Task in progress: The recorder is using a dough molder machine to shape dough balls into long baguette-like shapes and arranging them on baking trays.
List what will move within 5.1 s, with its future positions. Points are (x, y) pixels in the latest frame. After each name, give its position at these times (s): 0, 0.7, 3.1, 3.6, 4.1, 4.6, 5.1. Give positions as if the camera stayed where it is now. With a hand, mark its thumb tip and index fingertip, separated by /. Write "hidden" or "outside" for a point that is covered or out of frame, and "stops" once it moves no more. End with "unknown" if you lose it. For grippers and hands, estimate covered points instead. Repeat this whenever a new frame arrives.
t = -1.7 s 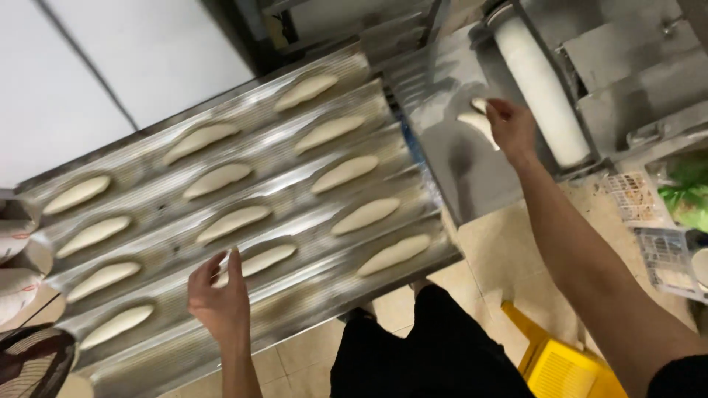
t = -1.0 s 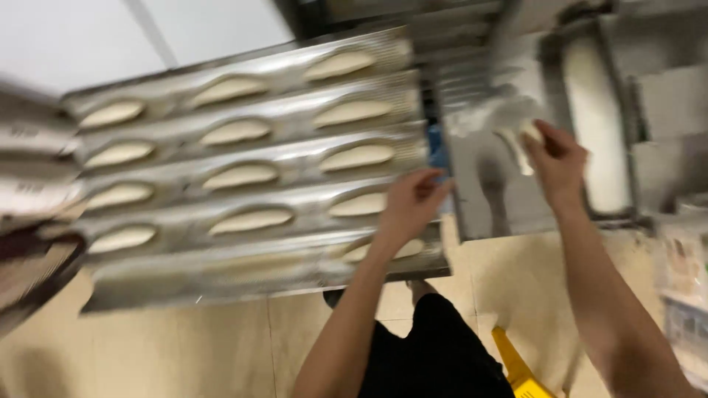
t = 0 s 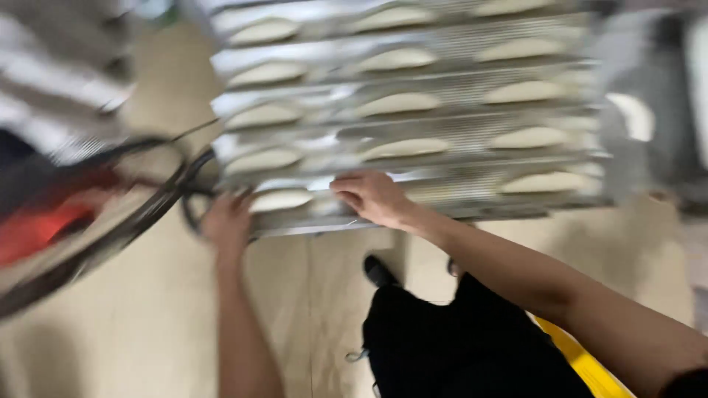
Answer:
perforated metal baguette tray: (404, 111) (404, 111) (380, 187) outside outside outside outside
elongated dough roll: (280, 200) (280, 200) (294, 291) outside outside hidden hidden
elongated dough roll: (635, 115) (625, 117) (433, 244) outside outside outside hidden
left hand: (251, 198)/(240, 201) (506, 147)/(495, 124) (340, 288)/(339, 273) outside outside outside outside
right hand: (344, 193)/(336, 183) (623, 129)/(640, 114) unknown

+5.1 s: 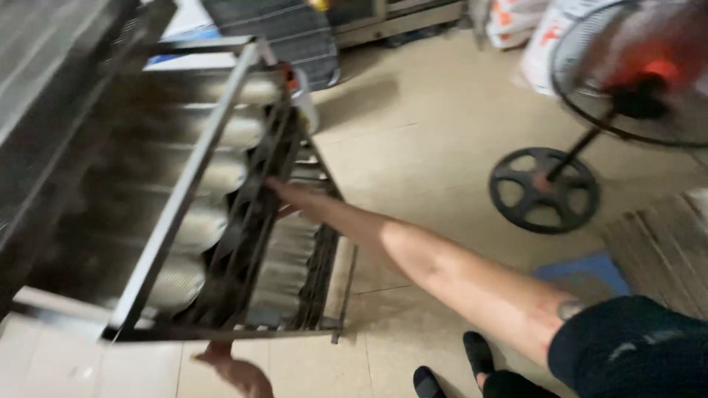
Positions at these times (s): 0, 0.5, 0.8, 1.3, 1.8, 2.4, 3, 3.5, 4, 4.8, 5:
left hand: (241, 335)/(258, 315) (494, 335)/(500, 339) outside unknown
right hand: (268, 179)/(267, 189) (575, 191)/(552, 185) outside unknown

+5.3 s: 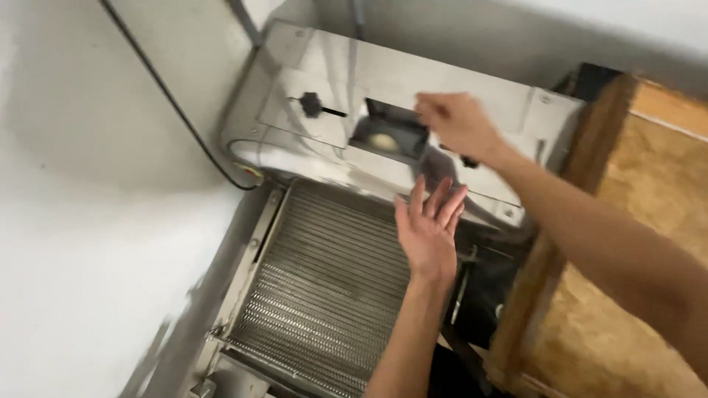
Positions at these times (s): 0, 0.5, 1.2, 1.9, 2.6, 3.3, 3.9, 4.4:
round dough ball: hidden hidden outside (417, 133) hidden hidden hidden hidden
round dough ball: hidden outside (631, 236) (448, 248) (389, 237) (378, 268) (403, 224) (414, 159)
round dough ball: outside outside outside (446, 205) (379, 217) (370, 242) (382, 126) hidden
left hand: (399, 199)/(427, 175) outside outside (444, 208)/(443, 192) (366, 213)/(373, 212) (361, 236)/(367, 226) (349, 210)/(387, 183) (368, 168)/(398, 143)
right hand: (423, 111)/(423, 102) outside outside (418, 142)/(415, 119) (410, 159)/(402, 149) (402, 196)/(395, 187) (388, 138)/(383, 116) (411, 169)/(408, 139)

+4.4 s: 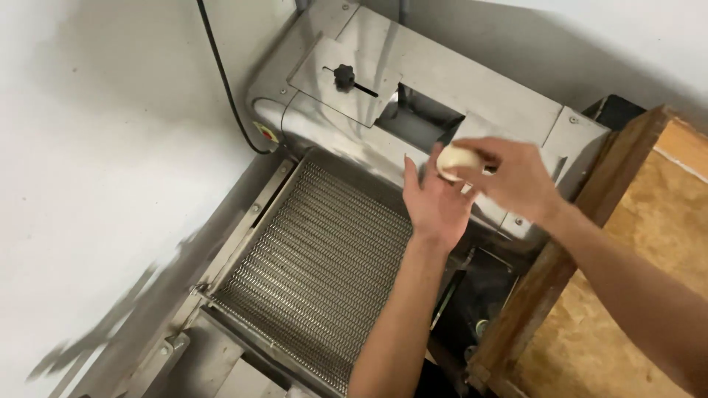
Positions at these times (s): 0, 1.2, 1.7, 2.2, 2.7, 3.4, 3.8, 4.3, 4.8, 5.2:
left hand: (402, 162)/(435, 143) outside outside outside outside outside outside outside outside outside
right hand: (450, 173)/(451, 141) outside outside outside outside outside outside outside outside outside

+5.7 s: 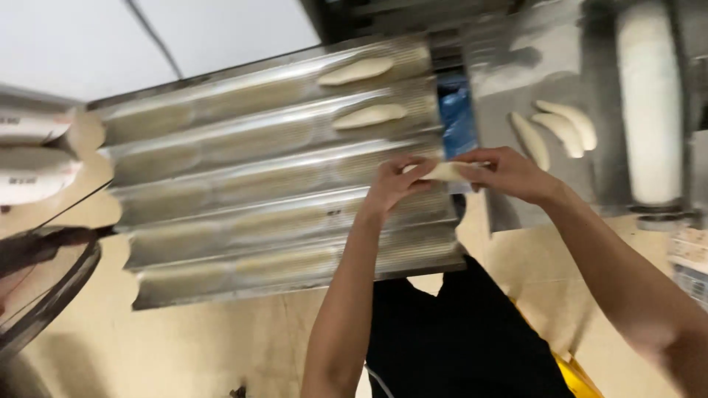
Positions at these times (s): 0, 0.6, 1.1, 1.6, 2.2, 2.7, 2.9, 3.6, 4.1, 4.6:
elongated dough roll: (445, 171) (385, 164) stops
elongated dough roll: (572, 119) (560, 121) (601, 117) (401, 210) (391, 208) stops
elongated dough roll: (562, 133) (562, 133) (562, 133) (562, 133) (563, 136) (492, 215) (417, 246) (403, 251) stops
elongated dough roll: (530, 140) (530, 140) (530, 140) (530, 140) (530, 140) (530, 140) (530, 140) (528, 140) (409, 129) (267, 95)
left hand: (427, 158)/(433, 157) (361, 163)/(347, 163) (519, 152)/(512, 148) (384, 203)/(383, 198) (407, 189)/(402, 184) (468, 211)/(465, 199) (394, 242)/(393, 238) (435, 186)/(430, 179) (392, 119)/(393, 124) (245, 89)/(243, 95)
right hand: (462, 167)/(452, 162) (546, 121)/(551, 112) (583, 125)/(593, 100) (423, 221)/(417, 200) (567, 147)/(580, 129) (507, 228)/(494, 213) (440, 262)/(432, 239) (530, 152)/(540, 136) (418, 147)/(411, 117) (282, 103)/(274, 88)

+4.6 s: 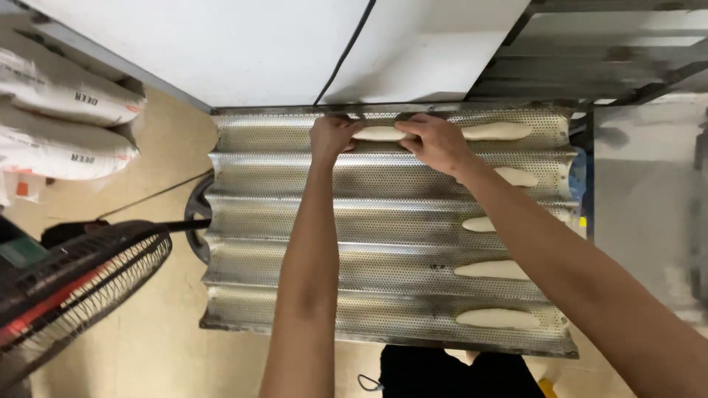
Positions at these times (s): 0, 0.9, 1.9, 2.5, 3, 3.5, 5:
left hand: (363, 125)/(355, 128) outside outside outside unknown
right hand: (403, 146)/(397, 130) outside outside outside unknown

